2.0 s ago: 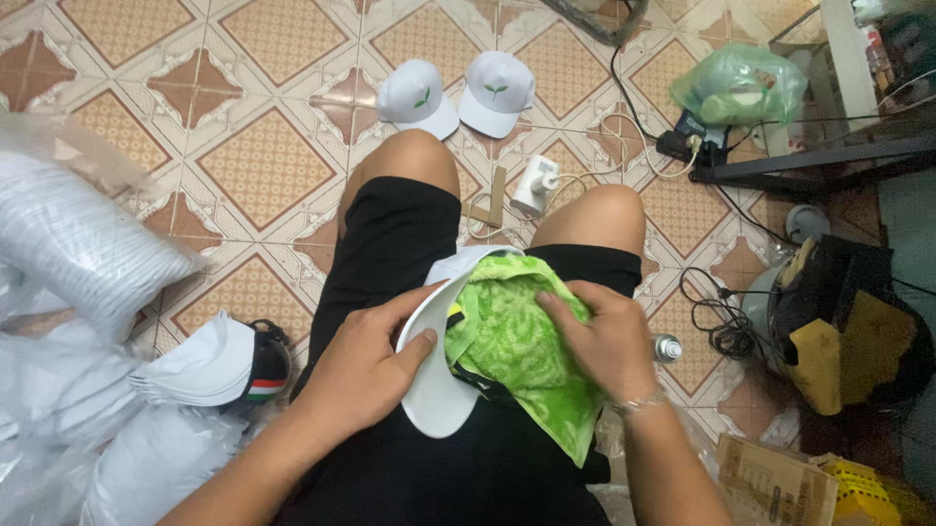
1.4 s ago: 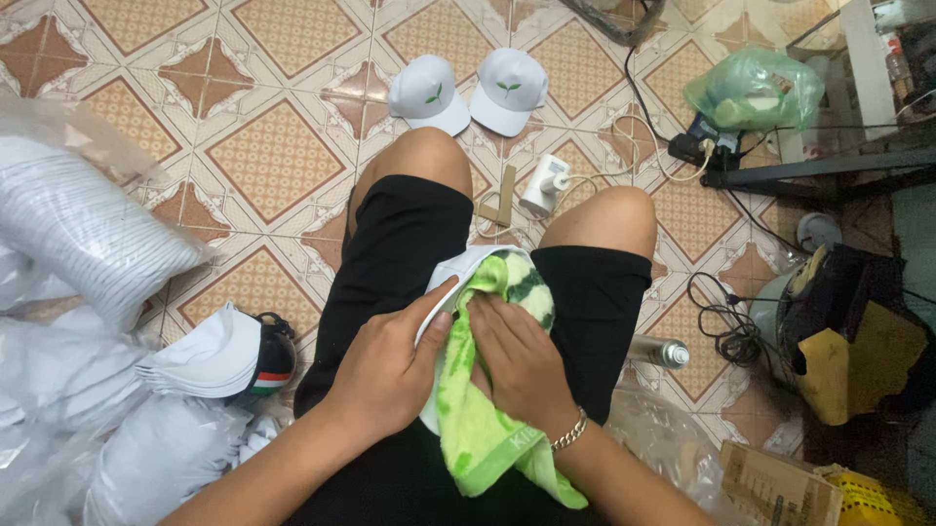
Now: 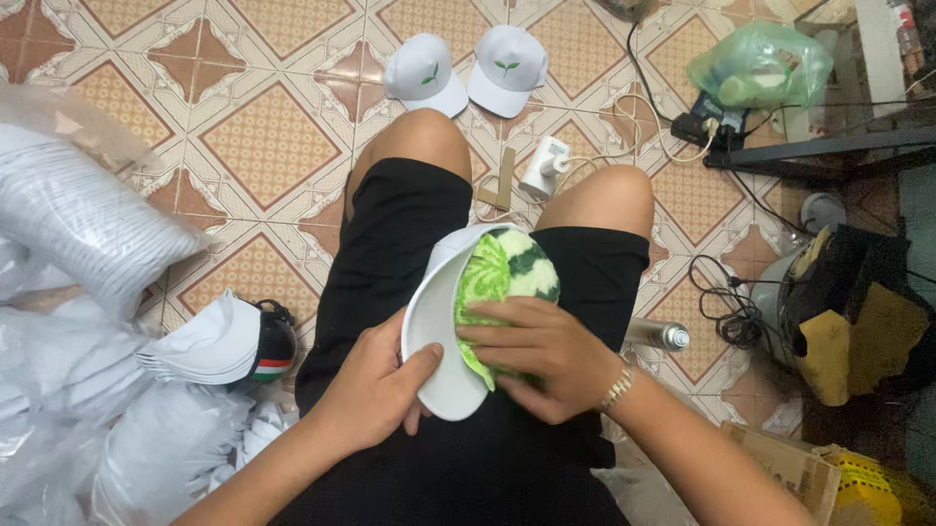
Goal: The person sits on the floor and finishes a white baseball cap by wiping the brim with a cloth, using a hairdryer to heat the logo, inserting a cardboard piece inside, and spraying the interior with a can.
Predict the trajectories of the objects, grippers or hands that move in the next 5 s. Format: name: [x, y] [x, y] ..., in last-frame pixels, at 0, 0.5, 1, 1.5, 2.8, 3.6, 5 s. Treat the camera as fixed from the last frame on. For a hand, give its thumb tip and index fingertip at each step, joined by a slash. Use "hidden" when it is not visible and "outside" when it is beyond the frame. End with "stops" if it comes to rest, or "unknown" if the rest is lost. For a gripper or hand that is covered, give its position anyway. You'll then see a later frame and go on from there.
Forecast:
white baseball cap with green sprout logo: [446, 319] [450, 309] [452, 308] [494, 340] [505, 295] [516, 304] [503, 170]
green patterned towel: [505, 292] [505, 289] [506, 292] hidden [490, 353] [472, 358] hidden
left hand: [442, 347]/[458, 316] [448, 366]/[459, 334] [445, 378]/[455, 269] [449, 393]/[499, 360] [448, 283]/[454, 255] [439, 310]/[425, 309] [434, 223]/[461, 193]
right hand: [507, 379]/[484, 360] [500, 364]/[495, 358] [486, 380]/[482, 368] [504, 361]/[563, 286] [546, 312]/[576, 270] [586, 329]/[569, 287] [569, 238]/[670, 167]

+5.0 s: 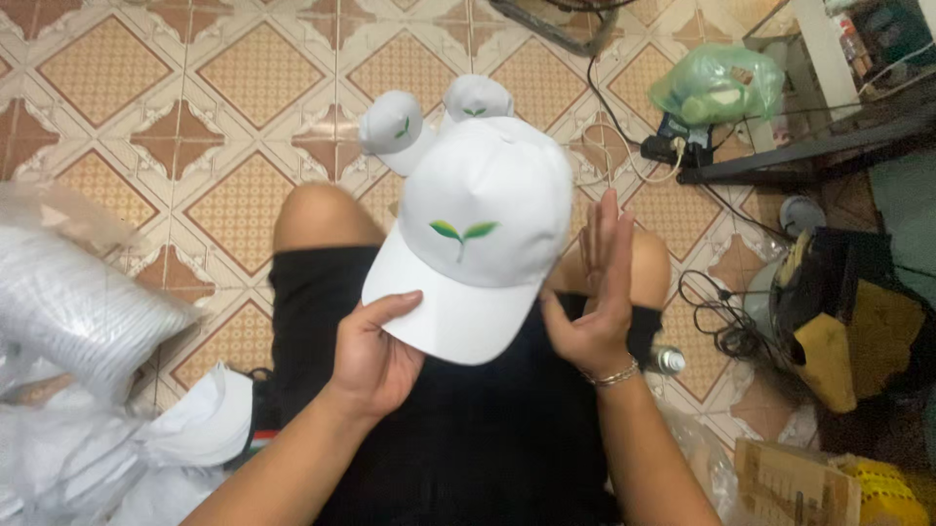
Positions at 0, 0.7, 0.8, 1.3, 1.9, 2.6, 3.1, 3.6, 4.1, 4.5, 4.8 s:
white baseball cap with green sprout logo: [471, 234] [441, 214] [439, 214] [407, 181] [365, 54] [380, 44] [428, 42] [445, 59] stops
white handheld steamer (hairdryer-like): [524, 200] [524, 200] [524, 200] [524, 200] [524, 200] [514, 173] [630, 93] [567, 84] [566, 75] [556, 78] [535, 91]
left hand: [412, 292]/[436, 257] [399, 272]/[415, 247] [400, 273]/[418, 255] [415, 252]/[405, 219] [324, 71]/[345, 51] [362, 97]/[367, 65] [419, 85]/[422, 65] [438, 111]/[439, 87] [443, 119]/[441, 102] [448, 117]/[449, 103] [451, 115]/[452, 109]
right hand: [541, 289]/[619, 220] [488, 223]/[468, 211] [483, 222]/[466, 206] [464, 208]/[442, 202] [495, 236]/[496, 226] [521, 191]/[527, 194] [591, 140]/[598, 119] [548, 128]/[550, 141] [545, 113]/[550, 120] [538, 119]/[543, 130] [523, 129]/[529, 130]

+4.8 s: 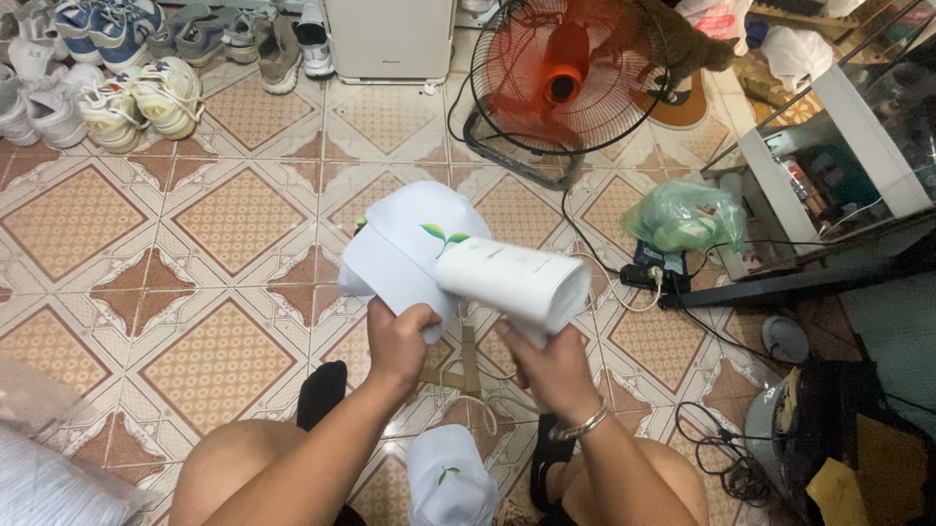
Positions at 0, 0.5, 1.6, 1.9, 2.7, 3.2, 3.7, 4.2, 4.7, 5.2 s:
white handheld steamer (hairdryer-like): [515, 288] [536, 269] [534, 283] [521, 289] [530, 287] [531, 281] [524, 295] [515, 299] [548, 276] [525, 289]

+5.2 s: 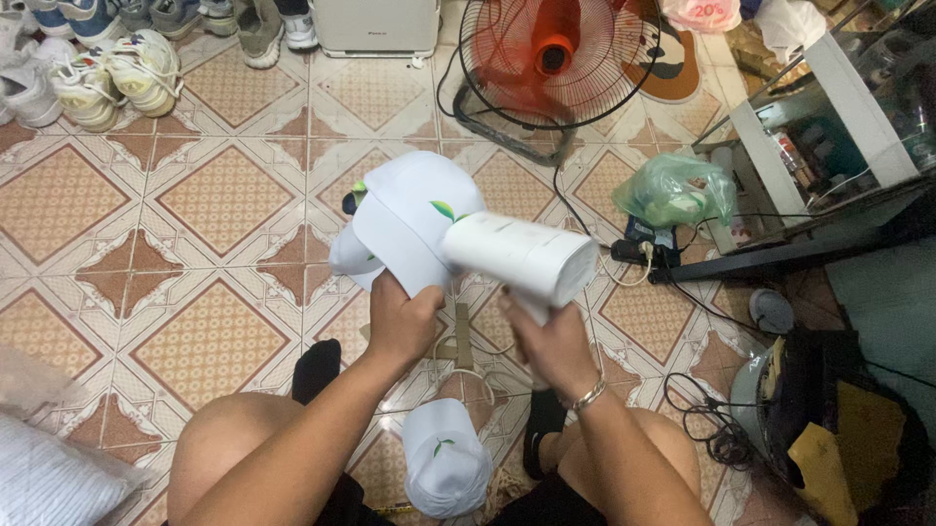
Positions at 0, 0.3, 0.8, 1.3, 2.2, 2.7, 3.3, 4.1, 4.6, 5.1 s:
white baseball cap with green sprout logo: [418, 221] [419, 223] [420, 220] [430, 236] [425, 238] [413, 221] [403, 224] [407, 215] [413, 213] [450, 221]
white handheld steamer (hairdryer-like): [522, 260] [536, 252] [540, 261] [565, 240] [563, 245] [550, 247] [526, 262] [521, 267] [540, 255] [640, 222]
left hand: [435, 291]/[435, 284] [435, 290]/[436, 283] [418, 293]/[423, 284] [415, 303]/[423, 290] [409, 306]/[419, 293] [402, 295]/[412, 287] [407, 295]/[411, 279] [425, 294]/[426, 270] [430, 296]/[430, 271] [447, 310]/[448, 283]
right hand: [505, 302]/[511, 297] [507, 298]/[515, 301] [530, 294]/[533, 288] [547, 281]/[548, 280] [553, 283]/[553, 272] [541, 290]/[545, 284] [512, 300]/[520, 294] [504, 302]/[508, 301] [510, 297]/[513, 304] [592, 243]/[587, 252]

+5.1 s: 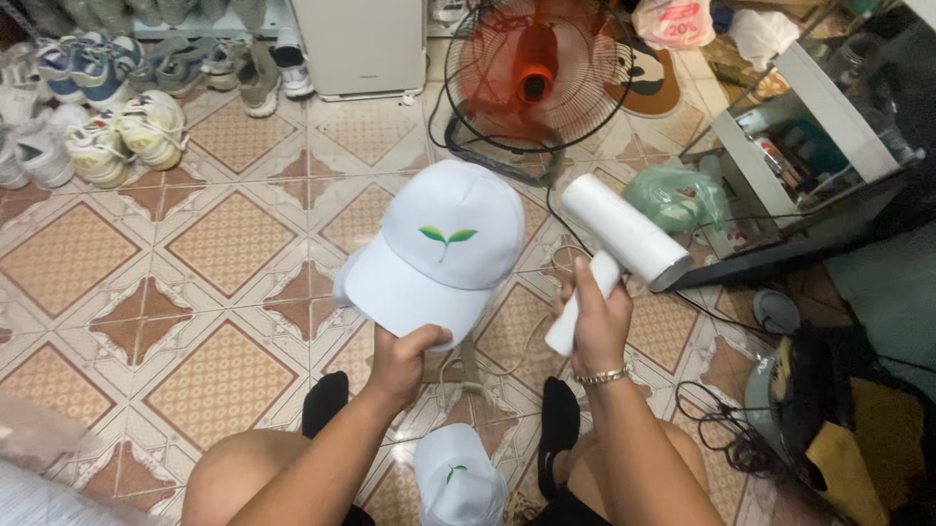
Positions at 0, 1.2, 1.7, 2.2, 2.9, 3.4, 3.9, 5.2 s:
white baseball cap with green sprout logo: [439, 248] [433, 234] [441, 243] [443, 250] [494, 286] [471, 270] [416, 228] [428, 232]
green patterned towel: hidden [385, 225] [395, 243] [398, 243] [446, 244] [408, 248] [366, 253] [377, 238]
white handheld steamer (hairdryer-like): [620, 238] [520, 278] [516, 288] [538, 272] [607, 249] [610, 254] [501, 290] [559, 266]
left hand: [440, 334]/[440, 308] [447, 319]/[446, 292] [452, 326]/[454, 293] [440, 327]/[442, 296] [466, 327]/[466, 281] [435, 290]/[431, 274] [421, 285]/[404, 263] [428, 288]/[419, 266]
right hand: [576, 261]/[573, 269] [505, 318]/[509, 303] [503, 325]/[509, 320] [518, 312]/[527, 311] [559, 286]/[560, 279] [561, 283]/[570, 276] [473, 330]/[482, 327] [516, 303]/[525, 312]

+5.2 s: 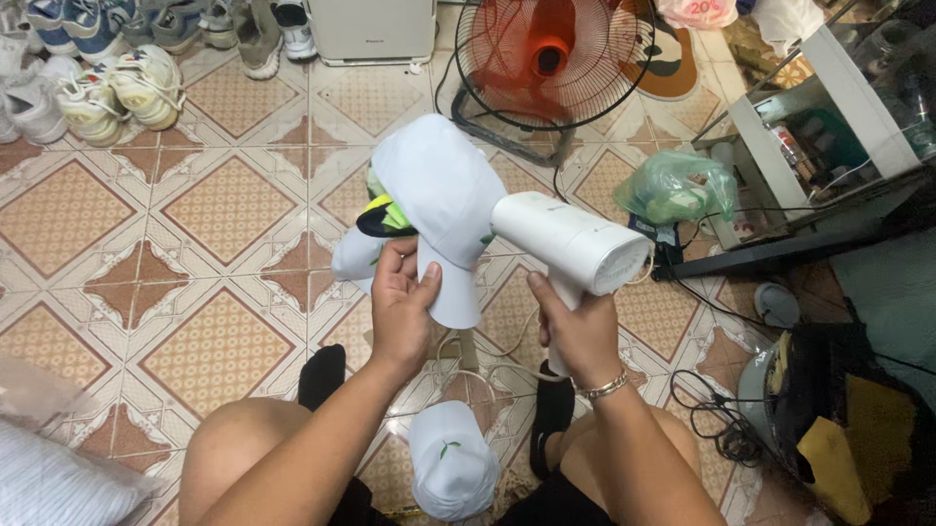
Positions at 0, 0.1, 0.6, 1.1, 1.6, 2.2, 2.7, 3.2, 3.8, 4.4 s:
white baseball cap with green sprout logo: [437, 207] [441, 206] [452, 213] [463, 226] [463, 217] [470, 215] [476, 228] [504, 231] [505, 258] [439, 219]
green patterned towel: [385, 212] [387, 207] [400, 207] [408, 201] [411, 199] [421, 194] [429, 205] [444, 214] [457, 231] [385, 201]
white handheld steamer (hairdryer-like): [570, 248] [558, 256] [539, 273] [575, 256] [578, 250] [559, 259] [579, 251] [633, 224] [622, 239] [606, 235]
left hand: [435, 265]/[427, 242] [437, 266]/[430, 240] [443, 271]/[438, 235] [437, 263]/[437, 241] [449, 264]/[435, 247] [454, 267]/[442, 253] [457, 274]/[447, 261] [471, 283]/[458, 265] [473, 282]/[461, 274] [427, 249]/[427, 265]
right hand: [525, 285]/[533, 294] [522, 294]/[529, 296] [516, 309]/[530, 297] [543, 294]/[555, 295] [544, 291]/[554, 289] [534, 296]/[547, 290] [541, 290]/[554, 289] [594, 253]/[593, 250] [565, 270]/[569, 268] [564, 264]/[562, 271]

